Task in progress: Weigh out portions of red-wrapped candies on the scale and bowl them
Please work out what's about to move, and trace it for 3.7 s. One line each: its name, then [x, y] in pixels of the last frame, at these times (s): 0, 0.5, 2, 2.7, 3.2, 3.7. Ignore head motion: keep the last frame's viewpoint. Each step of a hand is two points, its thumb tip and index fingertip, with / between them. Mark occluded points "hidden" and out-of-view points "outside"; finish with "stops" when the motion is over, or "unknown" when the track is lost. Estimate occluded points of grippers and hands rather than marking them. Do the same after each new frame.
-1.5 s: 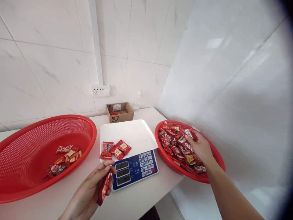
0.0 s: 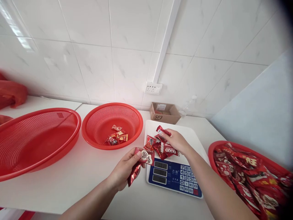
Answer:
long shiny red candy packet: [134, 174] [133, 173] [154, 207] [141, 192] [139, 192] [138, 198]
handful of red-wrapped candies: [165, 142] [174, 143] [168, 189] [159, 183] [153, 179] [154, 183]
red candy packet with white emblem: [145, 156] [144, 155] hidden [156, 171] [163, 149] [161, 151]
left hand: [143, 150]/[142, 158] [141, 149]/[141, 157] [163, 182]/[170, 182] [149, 170]/[157, 177] [148, 172]/[152, 182] [151, 177]/[155, 185]
right hand: [161, 133]/[160, 135] [170, 135]/[168, 137] [174, 177]/[167, 170] [164, 171]/[157, 172] [171, 153]/[165, 147] [172, 161]/[165, 152]

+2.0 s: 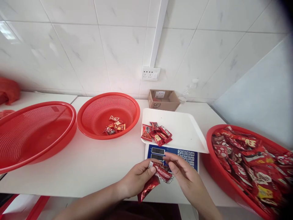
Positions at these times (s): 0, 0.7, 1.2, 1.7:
long shiny red candy packet: [148, 188] [136, 176] [135, 177] [134, 181]
handful of red-wrapped candies: [163, 172] [153, 167] [149, 164] [149, 167]
red candy packet with white emblem: hidden [151, 157] [158, 136] [157, 138]
left hand: [157, 167]/[164, 166] [144, 156]/[153, 162] [143, 158]/[147, 167] [146, 162]/[150, 169]
right hand: [168, 162]/[162, 155] [158, 157]/[152, 158] [166, 139]/[161, 134] [168, 146]/[160, 138]

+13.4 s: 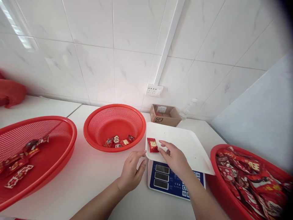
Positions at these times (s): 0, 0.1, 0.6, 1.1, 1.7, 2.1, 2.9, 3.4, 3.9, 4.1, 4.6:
red candy packet with checkered edges: [168, 152] [168, 154] [168, 140] [161, 147] stops
left hand: [144, 161]/[147, 153] [143, 163]/[147, 158] [142, 163]/[145, 157] [142, 162]/[145, 158] [143, 164]/[143, 159] [142, 163]/[142, 158] [143, 163]/[143, 158] stops
right hand: [159, 147]/[158, 142] [158, 149]/[156, 143] [160, 136]/[162, 132] [160, 147]/[157, 144] [254, 197]/[254, 186] [271, 209]/[252, 191] [290, 198]/[286, 201] [275, 211]/[269, 202] [257, 204]/[258, 198] [256, 201]/[257, 202] outside

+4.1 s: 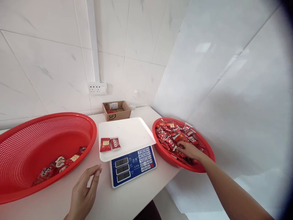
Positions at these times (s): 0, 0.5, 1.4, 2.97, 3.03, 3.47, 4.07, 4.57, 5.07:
few red candy packets with white emblems: hidden [191, 138] [129, 143] [123, 144] stops
left hand: [98, 174]/[99, 168] [98, 174]/[99, 169] [96, 174]/[100, 169] [96, 173]/[101, 168] [97, 173]/[101, 169] [96, 174]/[100, 169] [104, 175]/[96, 157] [113, 164]/[106, 147] [111, 160]/[107, 147]
right hand: [176, 147]/[177, 148] [188, 137]/[189, 139] [131, 135]/[127, 131] unknown

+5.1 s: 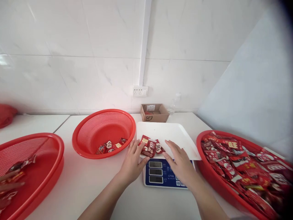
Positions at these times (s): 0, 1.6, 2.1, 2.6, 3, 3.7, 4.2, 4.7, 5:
bunch of red and white candy packets: hidden outside [264, 158] [165, 137] [162, 137] [165, 139] [173, 137] [172, 160] [158, 176]
left hand: [146, 157]/[144, 144] [138, 166]/[139, 157] [138, 166]/[140, 160] [135, 167]/[138, 160] [162, 165]/[161, 148] [161, 165]/[160, 149] [161, 165]/[161, 152] [164, 170]/[163, 150] [168, 193]/[172, 190]
right hand: [166, 152]/[165, 142] outside [247, 152]/[249, 149] [161, 138]/[159, 137] [160, 140]/[153, 133] [164, 144]/[157, 134] [170, 139]/[165, 133] [167, 162]/[161, 153] [153, 178]/[145, 165]

